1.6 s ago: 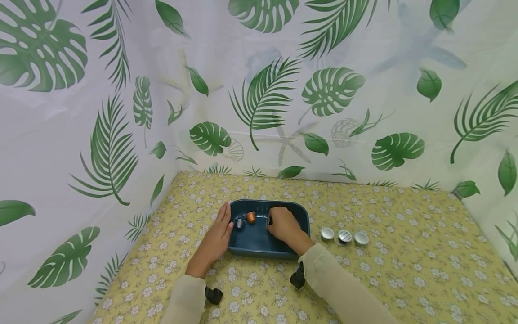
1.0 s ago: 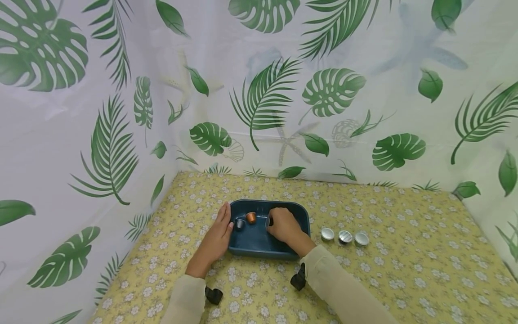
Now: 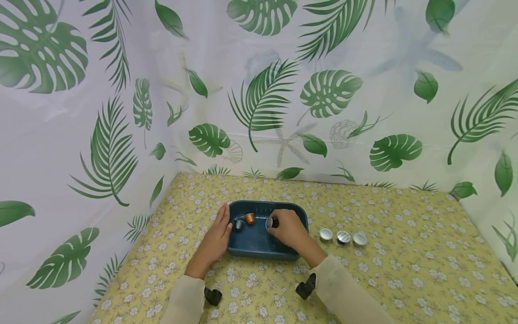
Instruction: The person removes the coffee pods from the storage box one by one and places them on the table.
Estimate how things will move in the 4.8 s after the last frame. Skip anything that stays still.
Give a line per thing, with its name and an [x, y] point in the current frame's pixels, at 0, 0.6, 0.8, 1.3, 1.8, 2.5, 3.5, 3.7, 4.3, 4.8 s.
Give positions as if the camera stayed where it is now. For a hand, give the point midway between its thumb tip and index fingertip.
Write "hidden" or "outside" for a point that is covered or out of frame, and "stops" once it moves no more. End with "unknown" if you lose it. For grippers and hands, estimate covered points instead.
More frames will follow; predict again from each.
black coffee pod with silver lid: [272, 222] [275, 224] [277, 225] [280, 228] [283, 229] [286, 233] [291, 235] [294, 236] [305, 239] [316, 243]
right hand: [275, 221] [278, 222] [280, 222] [283, 225] [286, 226] [290, 228] [294, 231] [296, 232] [306, 233] [317, 235]

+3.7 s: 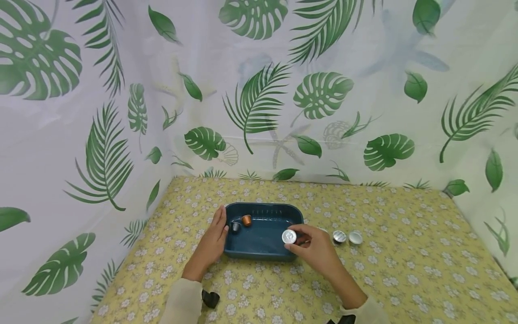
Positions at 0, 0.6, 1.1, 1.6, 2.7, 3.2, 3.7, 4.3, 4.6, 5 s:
black coffee pod with silver lid: [290, 237] [300, 240] [312, 243] [323, 250] stops
right hand: [292, 232] [302, 233] [313, 235] [324, 244] [325, 243] [325, 243] [326, 244] [332, 241] [332, 234] [320, 227]

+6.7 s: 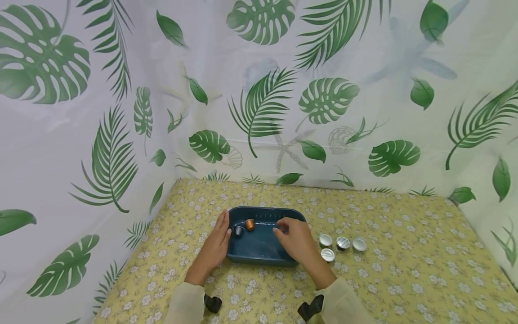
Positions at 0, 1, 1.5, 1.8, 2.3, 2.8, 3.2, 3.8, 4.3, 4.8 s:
right hand: [280, 221] [268, 218] [262, 217] [261, 216] [257, 215] [255, 216] [254, 220] [253, 224] [254, 227] [255, 229]

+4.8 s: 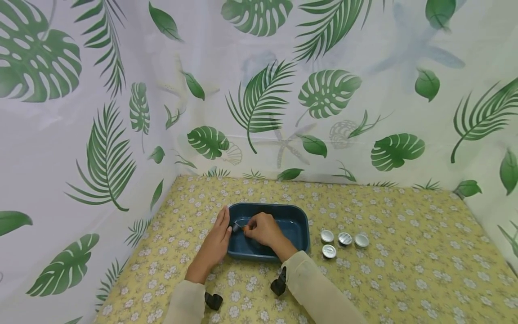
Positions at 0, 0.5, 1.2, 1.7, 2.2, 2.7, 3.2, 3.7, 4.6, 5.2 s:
copper coffee pod with silver lid: [246, 229] [247, 230] [247, 228] [249, 227] [254, 227] [263, 230] [273, 232] [281, 235] [296, 242] [311, 248]
right hand: [255, 226] [254, 225] [254, 226] [255, 222] [260, 222] [269, 224] [279, 226] [286, 230] [299, 236] [311, 240]

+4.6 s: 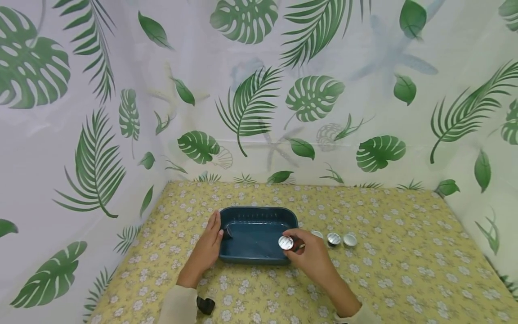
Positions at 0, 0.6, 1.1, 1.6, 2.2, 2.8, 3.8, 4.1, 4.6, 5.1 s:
copper coffee pod with silver lid: [287, 243] [301, 248] [315, 253] [327, 253] [338, 250] [343, 253] [337, 254] stops
right hand: [289, 237] [301, 241] [314, 244] [326, 244] [336, 242] [339, 244] [335, 246] stops

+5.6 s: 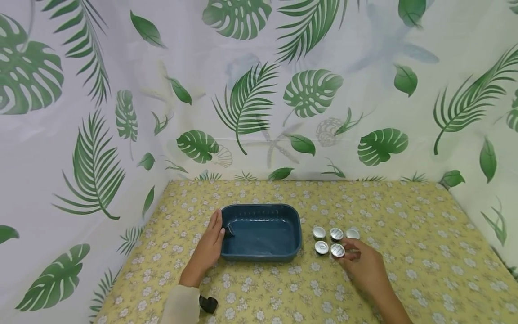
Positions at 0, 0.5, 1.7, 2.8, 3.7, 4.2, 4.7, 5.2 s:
right hand: [341, 243] [345, 240] [310, 230] [284, 224] [266, 224] [260, 224] [255, 223] [250, 222]

